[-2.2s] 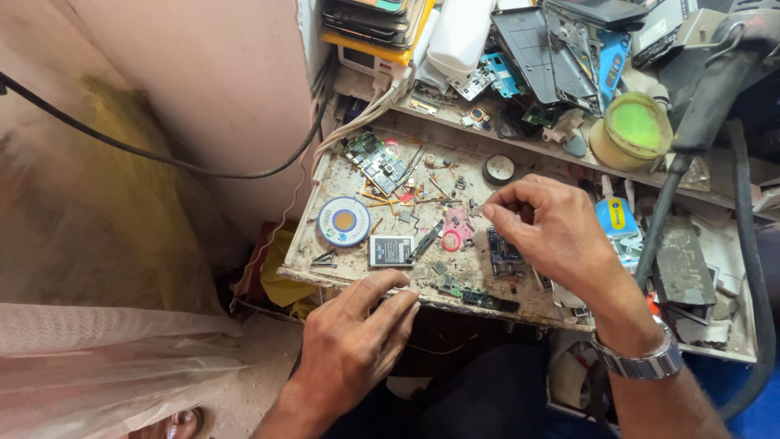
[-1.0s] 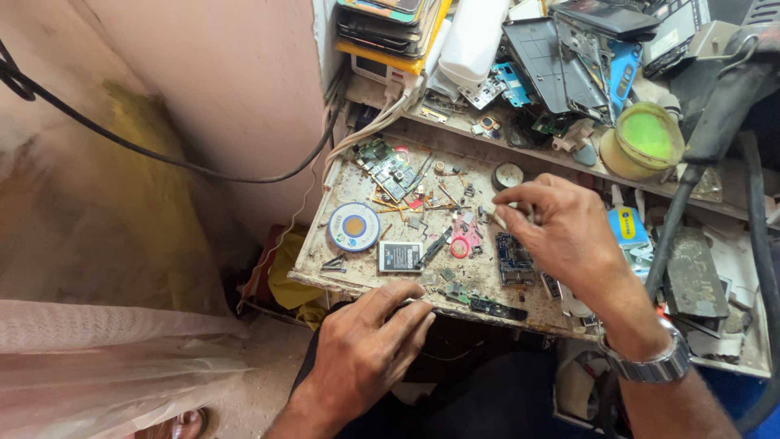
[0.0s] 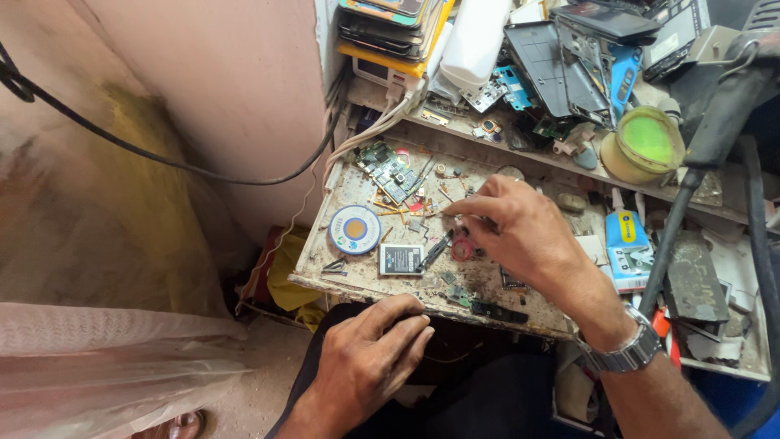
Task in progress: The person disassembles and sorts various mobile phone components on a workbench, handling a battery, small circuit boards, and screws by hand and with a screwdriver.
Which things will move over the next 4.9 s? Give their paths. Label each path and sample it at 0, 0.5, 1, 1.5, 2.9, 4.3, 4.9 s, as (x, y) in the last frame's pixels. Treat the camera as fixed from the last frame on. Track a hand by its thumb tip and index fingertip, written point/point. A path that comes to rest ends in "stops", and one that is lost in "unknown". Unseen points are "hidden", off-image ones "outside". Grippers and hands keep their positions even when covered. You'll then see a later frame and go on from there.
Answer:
translucent white spool: hidden (577, 299) (577, 299) (577, 299) (577, 299) (594, 305) (591, 291)
left hand: (429, 334)/(423, 320) (427, 330)/(422, 318) (432, 326)/(427, 317) (521, 309)/(515, 288) (532, 212)/(534, 207) (537, 235)/(533, 233) (505, 245)/(502, 237)
right hand: (465, 224)/(450, 212) (542, 194)/(544, 175) (599, 219)/(601, 203) (560, 272)/(582, 283) (584, 260)/(601, 266) (606, 292)/(615, 283) (599, 314)/(613, 288)

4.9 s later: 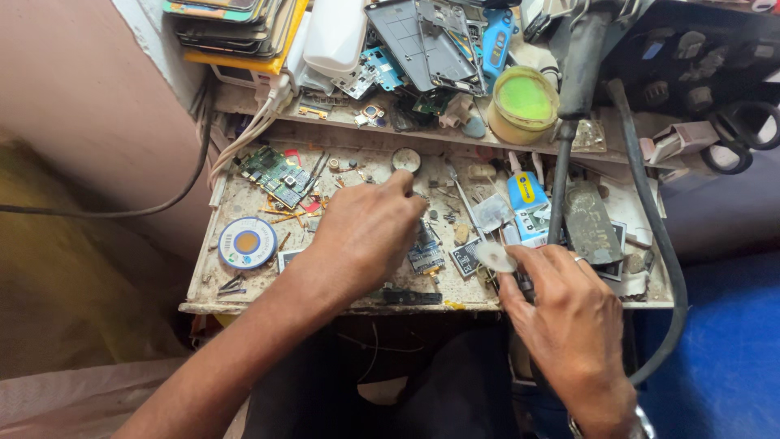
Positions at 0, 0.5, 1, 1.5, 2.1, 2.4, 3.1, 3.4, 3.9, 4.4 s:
translucent white spool: (494, 256) (488, 262) (492, 263) (505, 250) (523, 233) stops
metal spudger: (466, 205) (466, 205) (466, 205) (466, 205) (466, 205) (478, 219) (516, 200) (438, 255) (367, 234) (370, 233)
silver precision screwdriver: (520, 261) (520, 261) (520, 261) (520, 261) (520, 261) (520, 261) (520, 261) (520, 261) (511, 254) (513, 246)
left hand: (406, 227)/(404, 220) (415, 271)/(410, 258) (410, 352)/(405, 333) (397, 398)/(395, 379) (413, 416)/(413, 397) (403, 410)/(404, 391) (448, 334)/(447, 320) (457, 245)/(478, 234) (374, 265)/(404, 259) (373, 270)/(401, 261)
right hand: (503, 278)/(512, 250) (489, 289)/(501, 267) (483, 294)/(508, 261) (531, 242)/(550, 245) (493, 279)/(504, 258) (506, 266)/(521, 269) (593, 232)/(593, 240) (496, 315)/(497, 315) (500, 274)/(530, 264) (514, 261)/(533, 264)

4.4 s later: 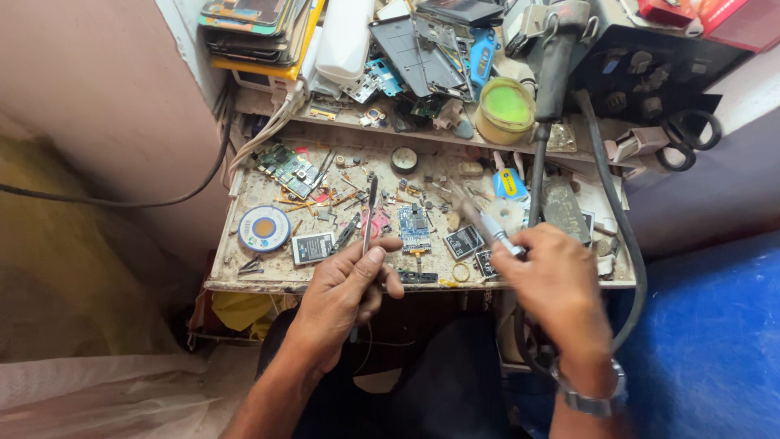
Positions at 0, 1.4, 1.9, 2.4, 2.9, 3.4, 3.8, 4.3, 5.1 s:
metal spudger: (368, 227) (459, 203) (469, 169) (391, 160) (320, 187) (328, 198) (266, 209) (242, 220) (247, 224)
silver precision screwdriver: (497, 233) (481, 246) (442, 251) (398, 258) (347, 265) (342, 285) (289, 303) (266, 315) (275, 317)
white square display panel: (479, 201) (479, 201) (479, 201) (479, 201) (479, 201) (459, 197) (425, 177) (391, 180) (350, 184)
left hand: (377, 251)/(401, 245) (459, 223)/(444, 229) (477, 202)/(457, 211) (410, 175)/(424, 184) (336, 198)/(353, 209) (346, 211)/(363, 218) (281, 223)/(303, 226) (261, 235)/(280, 235) (278, 238)/(291, 237)
right hand: (499, 245)/(515, 248) (489, 231)/(483, 217) (493, 230)/(504, 203) (415, 217)/(420, 203) (450, 206)/(475, 190) (443, 207)/(481, 171) (449, 186)/(443, 172) (358, 162)/(359, 155) (359, 200)/(370, 178)

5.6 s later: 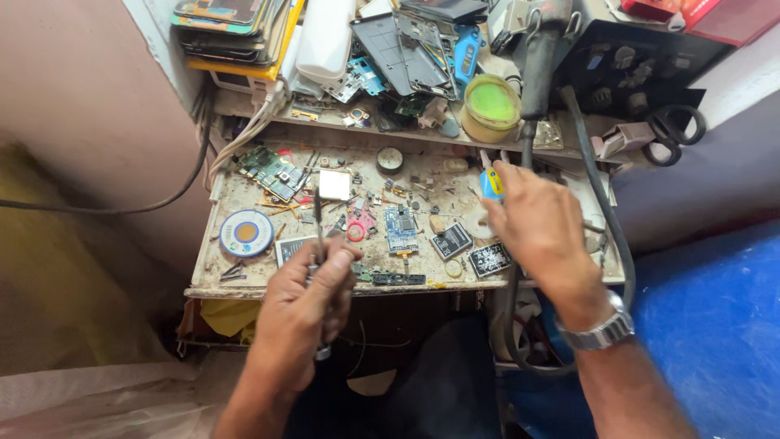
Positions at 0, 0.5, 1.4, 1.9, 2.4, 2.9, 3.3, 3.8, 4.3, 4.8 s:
metal spudger: (319, 234) (322, 237) (331, 204) (288, 214) (268, 219) (253, 228) (255, 229) (257, 231) (264, 234) (265, 239)
silver precision screwdriver: (322, 334) (318, 332) (323, 246) (283, 256) (264, 259) (251, 270) (252, 269) (255, 272) (261, 275) (260, 279)
blue glue tube with yellow label: (494, 185) (488, 195) (369, 198) (323, 204) (300, 206) (280, 215) (282, 214) (285, 215) (293, 220) (295, 224)
small dark square phone component: hidden hidden hidden hidden (487, 196) (458, 212) (452, 204) (459, 201) (433, 221) (433, 221)
left hand: (343, 256)/(356, 260) (344, 259)/(357, 262) (373, 229)/(381, 218) (329, 235)/(336, 233) (309, 235)/(316, 236) (294, 246)/(299, 248) (296, 246)/(305, 239) (297, 248)/(306, 245) (301, 254)/(310, 250) (304, 257)/(312, 252)
right hand: (484, 202)/(500, 173) (476, 203)/(495, 181) (492, 200)/(492, 190) (491, 211)/(500, 207) (501, 186)/(496, 185) (477, 201)/(472, 199) (466, 201)/(458, 184) (471, 201)/(462, 191) (462, 208)/(458, 193) (452, 213)/(445, 205)

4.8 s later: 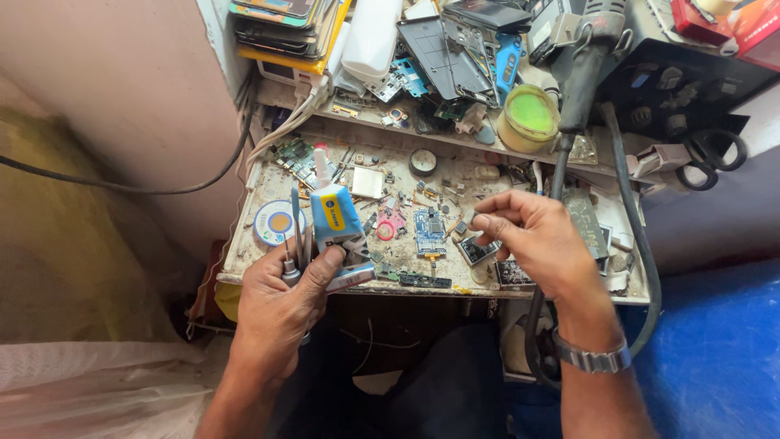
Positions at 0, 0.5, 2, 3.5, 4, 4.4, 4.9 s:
right hand: (481, 220)/(475, 211) (481, 230)/(482, 199) (476, 245)/(487, 244) (660, 91)/(679, 76) (667, 50)/(686, 57) (660, 107)/(669, 103) (532, 240)/(532, 219)

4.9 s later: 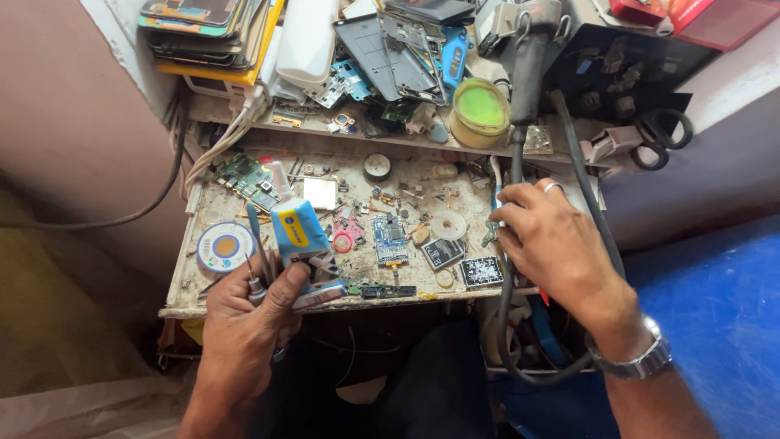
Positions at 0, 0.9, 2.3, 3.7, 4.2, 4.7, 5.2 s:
translucent white spool: (447, 226) (458, 215) (493, 241) (306, 196) stops
metal spudger: (261, 249) (286, 247) hidden (197, 328) (200, 321) (240, 301) (224, 306)
silver precision screwdriver: (257, 293) (276, 290) (252, 304) (193, 372) (196, 367) (231, 350) (215, 355)
blue glue tube with yellow label: (300, 237) (326, 240) (303, 248) (242, 312) (244, 306) (279, 293) (263, 295)
thin screwdriver bit: hidden hidden hidden hidden (450, 179) (415, 234) (384, 225)
left hand: (297, 271)/(304, 274) (319, 273)/(328, 272) (296, 284)/(302, 279) (238, 344)/(241, 318) (243, 338)/(247, 317) (275, 327)/(280, 314) (261, 328)/(266, 313)
right hand: (495, 236)/(492, 215) (468, 210)/(470, 199) (509, 244)/(503, 230) (449, 204)/(459, 182) (457, 189)/(456, 190) (438, 237)/(432, 240) (391, 230)/(390, 229)

